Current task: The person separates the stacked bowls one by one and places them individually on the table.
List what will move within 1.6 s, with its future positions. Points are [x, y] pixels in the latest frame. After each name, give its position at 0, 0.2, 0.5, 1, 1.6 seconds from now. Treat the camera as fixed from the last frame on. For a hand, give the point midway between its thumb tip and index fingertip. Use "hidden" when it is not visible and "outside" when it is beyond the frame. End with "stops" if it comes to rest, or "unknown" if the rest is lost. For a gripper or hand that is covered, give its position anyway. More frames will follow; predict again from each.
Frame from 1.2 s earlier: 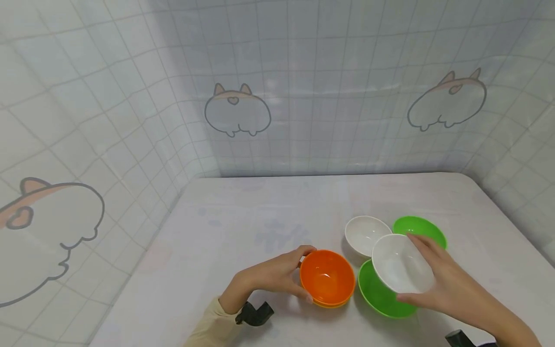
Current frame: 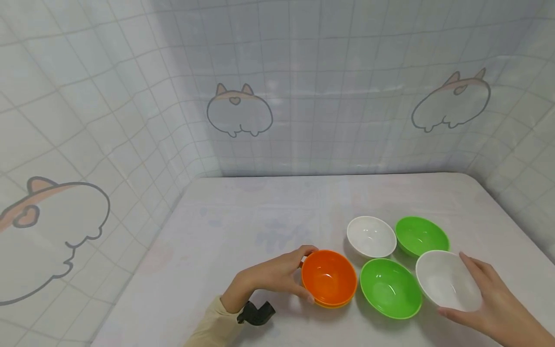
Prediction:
white bowl: [448, 281] [450, 285] [451, 290] stops
right hand: [447, 284] [450, 287] [453, 291] stops

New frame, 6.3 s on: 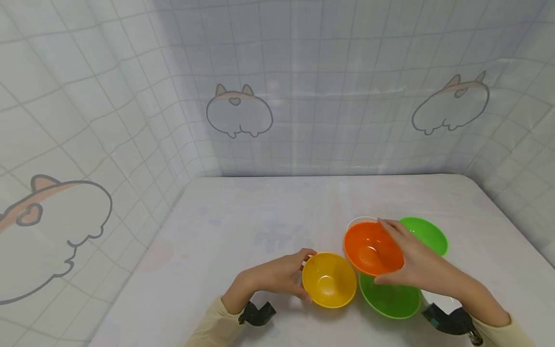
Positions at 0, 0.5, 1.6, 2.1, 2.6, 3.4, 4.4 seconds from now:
orange bowl: [373, 249] [400, 250] [471, 254] hidden hidden [481, 261] [479, 265]
right hand: [369, 250] [396, 250] [475, 252] unknown

